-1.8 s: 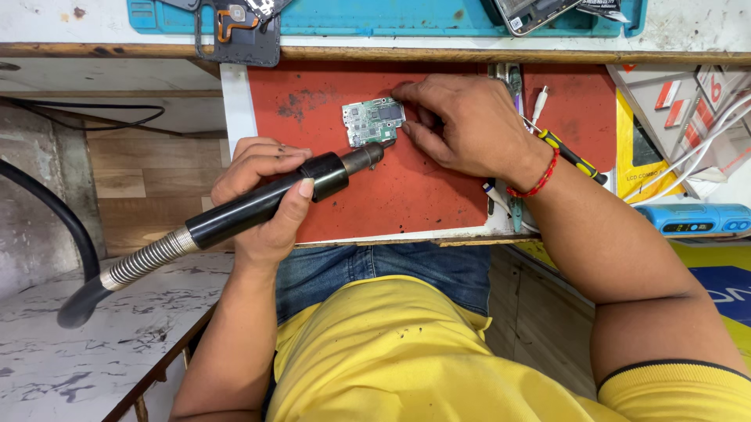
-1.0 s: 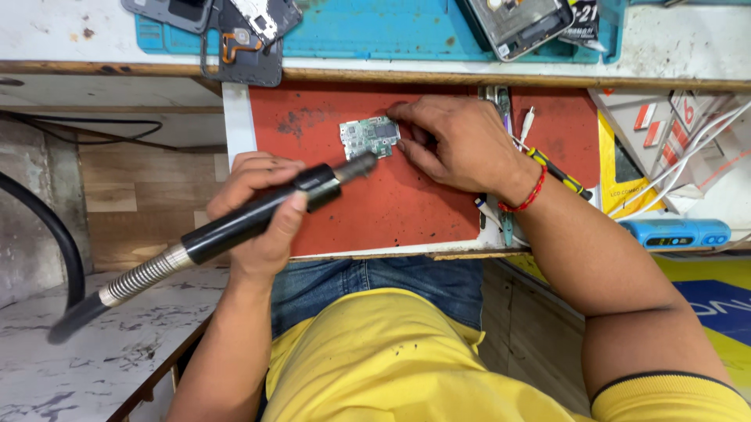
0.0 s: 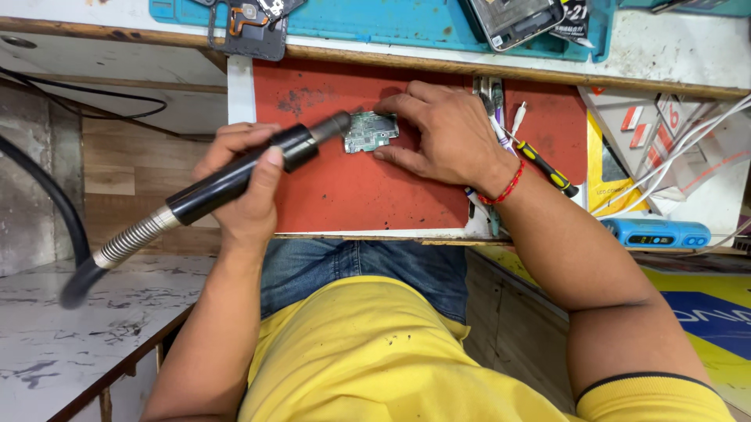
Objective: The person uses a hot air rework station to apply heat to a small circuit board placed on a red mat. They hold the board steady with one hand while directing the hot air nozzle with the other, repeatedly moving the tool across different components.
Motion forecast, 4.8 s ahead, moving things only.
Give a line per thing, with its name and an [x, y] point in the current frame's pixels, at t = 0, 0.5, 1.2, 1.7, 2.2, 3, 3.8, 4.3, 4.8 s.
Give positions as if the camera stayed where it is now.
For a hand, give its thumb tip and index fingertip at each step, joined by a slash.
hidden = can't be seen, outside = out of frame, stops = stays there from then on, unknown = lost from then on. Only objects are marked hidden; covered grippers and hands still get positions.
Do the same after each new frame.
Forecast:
black hot air gun handpiece: [225, 185] [220, 193] [229, 193] [221, 184] [227, 190] [248, 200] [246, 204] [252, 205] [240, 206]
left hand: [275, 153]/[268, 139] [273, 156]/[262, 141] [279, 162]/[270, 149] [270, 155]/[261, 141] [279, 161]/[268, 143] [314, 180]/[297, 156] [309, 184]/[291, 162] [312, 182]/[295, 164] [304, 183]/[291, 165]
right hand: [380, 154]/[381, 108] [388, 150]/[383, 106] [392, 149]/[383, 107] [393, 150]/[384, 105] [399, 139]/[388, 104] [393, 133]/[387, 103] stops

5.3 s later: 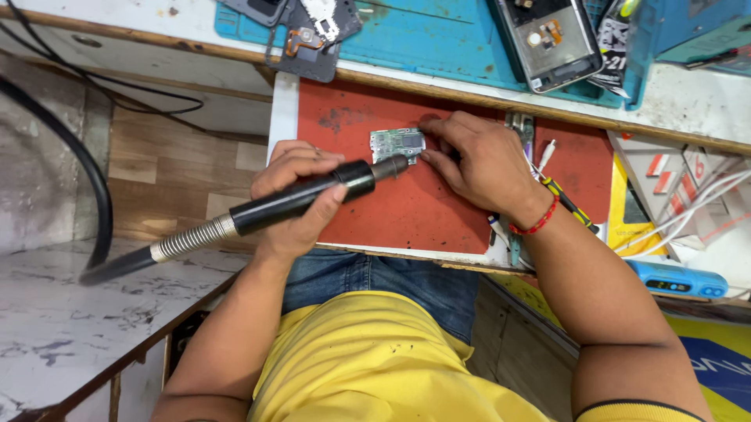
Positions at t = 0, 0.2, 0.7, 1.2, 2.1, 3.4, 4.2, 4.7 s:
black hot air gun handpiece: [287, 203] [282, 201] [283, 201] [280, 203] [268, 192] [270, 200] [266, 193] [271, 188]
left hand: [344, 186]/[334, 164] [342, 186]/[331, 167] [345, 191]/[335, 171] [340, 189]/[329, 169] [322, 170]/[313, 155] [325, 178]/[316, 163] [319, 168]/[307, 153] [327, 169]/[313, 148]

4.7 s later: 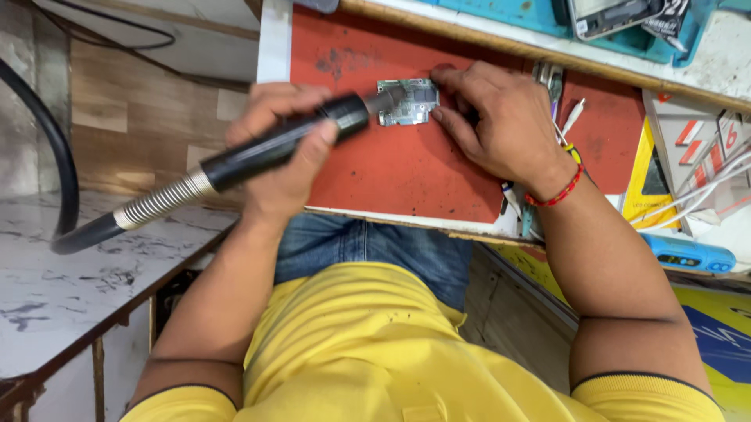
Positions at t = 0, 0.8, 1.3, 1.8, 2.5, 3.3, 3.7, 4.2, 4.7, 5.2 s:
black hot air gun handpiece: [268, 150] [270, 152] [267, 158] [272, 166] [289, 169] [282, 171] [280, 172] [286, 168] [278, 165] [282, 170]
left hand: [332, 129]/[315, 104] [327, 127]/[313, 101] [331, 134]/[317, 112] [337, 140]/[326, 124] [355, 155]/[343, 134] [349, 150]/[336, 134] [347, 155]/[336, 137] [355, 154]/[340, 128] [348, 142]/[332, 124] [352, 155]/[340, 133]

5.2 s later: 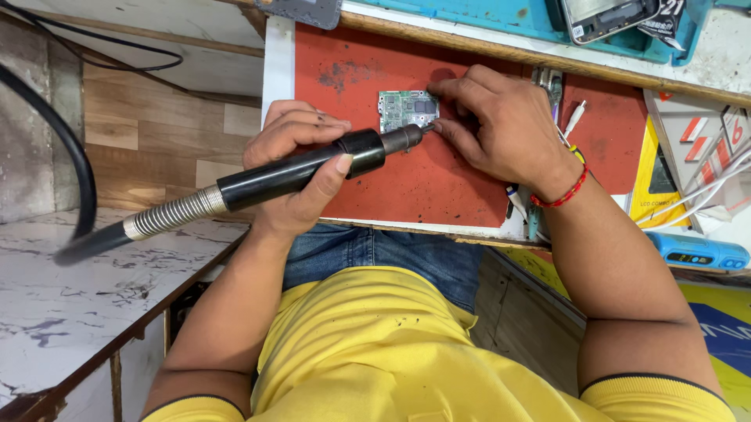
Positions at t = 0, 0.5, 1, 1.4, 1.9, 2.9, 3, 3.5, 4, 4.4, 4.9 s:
black hot air gun handpiece: [284, 177] [282, 175] [275, 174] [268, 163] [272, 162] [270, 166] [284, 175] [261, 176] [271, 178] [273, 176] [282, 182]
small green circuit board: [408, 111] [406, 116] [416, 100] [414, 120] [413, 121] [424, 109] [421, 111] [426, 115] [421, 115] [418, 120] [415, 120]
left hand: [352, 160]/[341, 140] [350, 161]/[337, 138] [340, 154]/[330, 135] [324, 135]/[315, 116] [330, 133]/[318, 114] [328, 143]/[319, 127] [342, 151]/[331, 133] [324, 150]/[312, 127] [335, 157]/[321, 135] [341, 162]/[328, 139] [350, 172]/[335, 147]
right hand: [440, 124]/[436, 90] [437, 133]/[434, 99] [446, 113]/[445, 80] [445, 122]/[438, 92] [440, 126]/[437, 95] [434, 140]/[441, 89] [439, 140]/[438, 93] [446, 136]/[439, 90] [447, 133]/[438, 90] stops

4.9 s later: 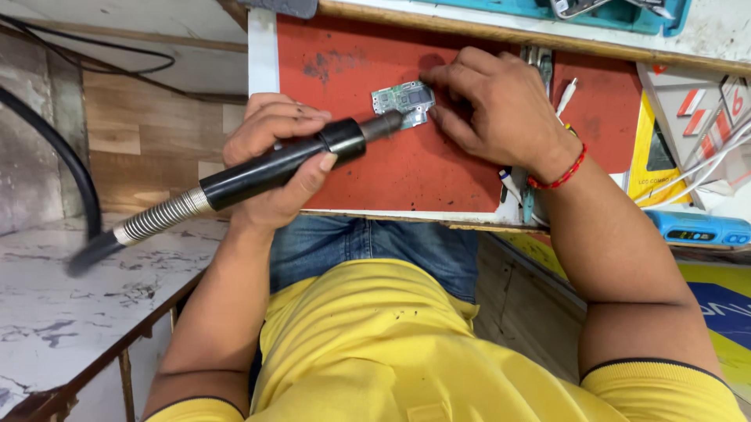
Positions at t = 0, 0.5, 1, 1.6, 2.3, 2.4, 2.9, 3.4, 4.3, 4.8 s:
black hot air gun handpiece: [266, 171] [262, 169] [266, 168] [255, 158] [254, 158] [262, 168] [272, 169] [258, 160] [242, 159] [241, 153]
small green circuit board: [402, 104] [399, 97] [392, 109] [393, 113] [397, 112] [395, 103] [395, 98] [396, 99] [406, 97] [410, 91]
left hand: [336, 159]/[319, 134] [330, 155]/[317, 127] [335, 152]/[318, 125] [320, 138]/[305, 112] [314, 126]/[299, 105] [331, 157]/[317, 127] [339, 158]/[325, 129] [328, 145]/[314, 118] [301, 124]/[289, 109] [300, 120]/[287, 99]
right hand: [436, 113]/[429, 82] [434, 105]/[426, 74] [424, 117]/[424, 89] [425, 120]/[422, 91] [427, 113]/[424, 84] [427, 115]/[425, 84] [431, 108]/[425, 73] [430, 108]/[423, 74] [437, 108]/[435, 77] [427, 119]/[423, 68]

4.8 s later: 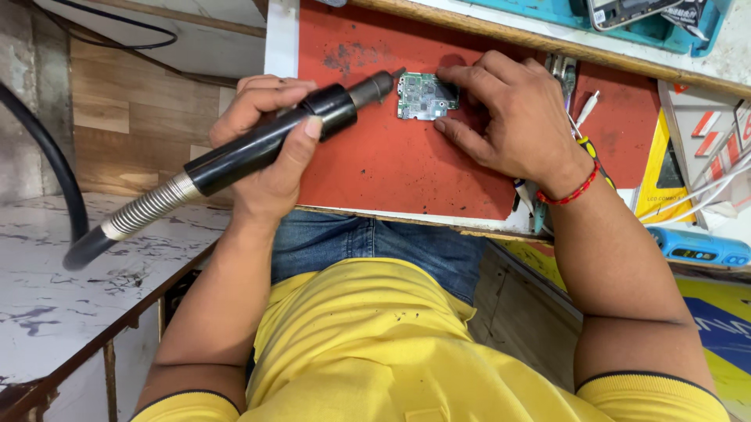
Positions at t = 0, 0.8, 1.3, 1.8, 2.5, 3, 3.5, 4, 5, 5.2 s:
black hot air gun handpiece: [253, 150] [265, 154] [262, 154] [272, 151] [274, 163] [281, 158] [279, 164] [282, 167] [279, 163] [277, 170]
small green circuit board: [427, 96] [425, 98] [425, 100] [415, 104] stops
left hand: [317, 120]/[303, 97] [333, 140]/[320, 110] [325, 135]/[314, 108] [337, 133]/[323, 107] [342, 150]/[333, 126] [351, 146]/[337, 115] [348, 150]/[338, 130] [351, 159]/[340, 133] [347, 148]/[337, 124] [348, 160]/[338, 133]
right hand: [442, 126]/[442, 74] [445, 125]/[442, 77] [462, 108]/[457, 76] [450, 119]/[447, 88] [449, 116]/[446, 86] [448, 116]/[445, 86] [449, 118]/[445, 86] [448, 117]/[446, 86] [442, 111]/[442, 77] [443, 114]/[444, 82]

